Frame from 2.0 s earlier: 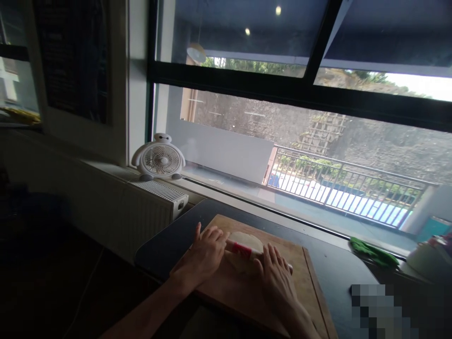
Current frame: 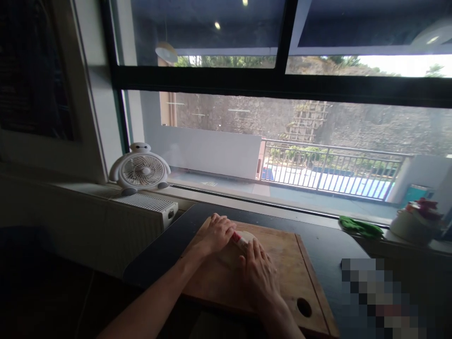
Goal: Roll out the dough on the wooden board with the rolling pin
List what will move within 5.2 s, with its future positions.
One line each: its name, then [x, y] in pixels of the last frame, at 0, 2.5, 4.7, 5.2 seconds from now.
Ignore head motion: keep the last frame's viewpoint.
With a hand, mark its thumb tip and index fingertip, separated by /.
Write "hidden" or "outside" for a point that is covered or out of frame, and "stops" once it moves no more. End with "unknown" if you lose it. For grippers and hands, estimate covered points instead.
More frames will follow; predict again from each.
wooden rolling pin with red label: [242, 244] [230, 241] [236, 254] [226, 235]
left hand: [233, 227]/[235, 228] [227, 262]/[231, 249] [214, 266]/[220, 252] [208, 240]/[211, 237]
right hand: [246, 256]/[250, 240] [254, 245]/[248, 233] [240, 257]/[242, 240] [224, 226]/[227, 222]

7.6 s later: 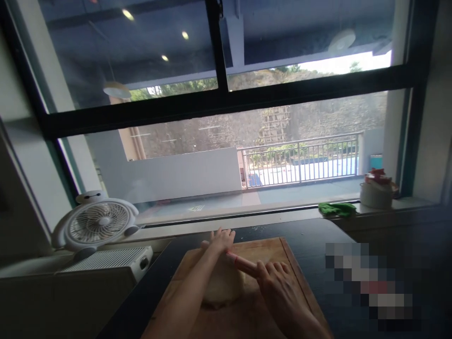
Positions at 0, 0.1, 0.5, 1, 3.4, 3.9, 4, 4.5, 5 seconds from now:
wooden rolling pin with red label: [244, 265] [239, 269] [229, 282] [238, 276] [231, 283] [222, 283] [224, 285] [225, 271] [214, 286]
left hand: [234, 232]/[236, 234] [225, 241]/[228, 241] [212, 256]/[216, 249] [229, 240]/[232, 240] [248, 248]/[249, 237] unknown
right hand: [270, 277]/[258, 268] [264, 284]/[251, 269] [253, 300]/[242, 286] [259, 299]/[248, 282] [234, 337]/[225, 303] [204, 338]/[198, 325] outside/[202, 319] [249, 265]/[241, 256] [228, 253]/[227, 249]

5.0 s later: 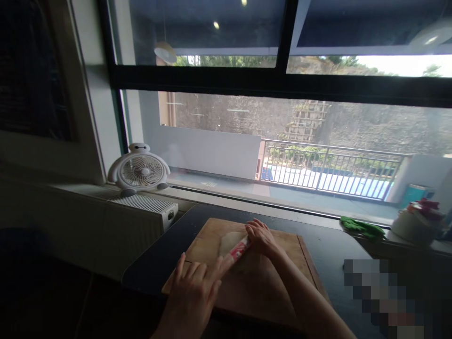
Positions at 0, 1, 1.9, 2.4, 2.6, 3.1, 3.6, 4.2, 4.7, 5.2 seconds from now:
wooden rolling pin with red label: [234, 254] [235, 259] [230, 250] [229, 248] [235, 251] [229, 243] [227, 244] [234, 252] [229, 244] [226, 243]
left hand: [217, 280]/[226, 260] [207, 261]/[207, 253] [204, 246]/[205, 245] [204, 246]/[204, 238] [203, 246]/[204, 238] [203, 247]/[204, 240] [202, 246]/[203, 246] [203, 246]/[204, 240] [203, 246]/[203, 241] [201, 246]/[203, 246]
right hand: [248, 231]/[246, 227] [263, 269]/[265, 246] [251, 246]/[256, 235] [251, 249]/[252, 237] [252, 266]/[259, 245] [245, 233]/[246, 230] [241, 229]/[244, 227] [254, 268]/[258, 248] [248, 237]/[249, 233] [241, 227]/[245, 222]

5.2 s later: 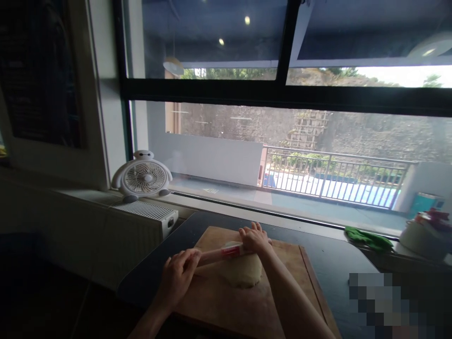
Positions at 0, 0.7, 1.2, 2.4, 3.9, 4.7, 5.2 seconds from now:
wooden rolling pin with red label: [225, 252] [227, 259] [229, 262] [228, 247] [219, 246] [216, 249] [223, 256]
left hand: [200, 255]/[202, 255] [200, 255]/[201, 257] [201, 256]/[202, 253] [201, 239]/[202, 242] [204, 238]/[199, 247] [198, 241]/[190, 252] [211, 240]/[206, 250]
right hand: [241, 236]/[245, 231] [244, 250]/[247, 244] [249, 274]/[251, 253] [250, 233]/[254, 230] [238, 233]/[241, 227] [239, 230]/[243, 224] [249, 256]/[251, 247]

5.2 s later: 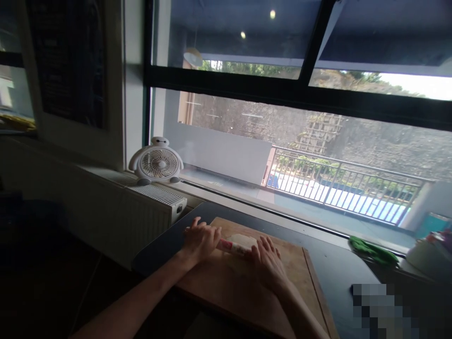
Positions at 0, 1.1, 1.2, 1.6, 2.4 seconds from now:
wooden rolling pin with red label: [230, 247] [244, 236] [242, 242] [245, 232] [251, 236]
left hand: [220, 229]/[214, 239] [249, 236]/[251, 236] [245, 239]/[250, 234] [266, 239]/[263, 239] [277, 254]/[274, 247]
right hand: [254, 250]/[256, 242] [257, 254]/[258, 245] [259, 272]/[259, 255] [295, 282]/[295, 264] [301, 291]/[301, 274]

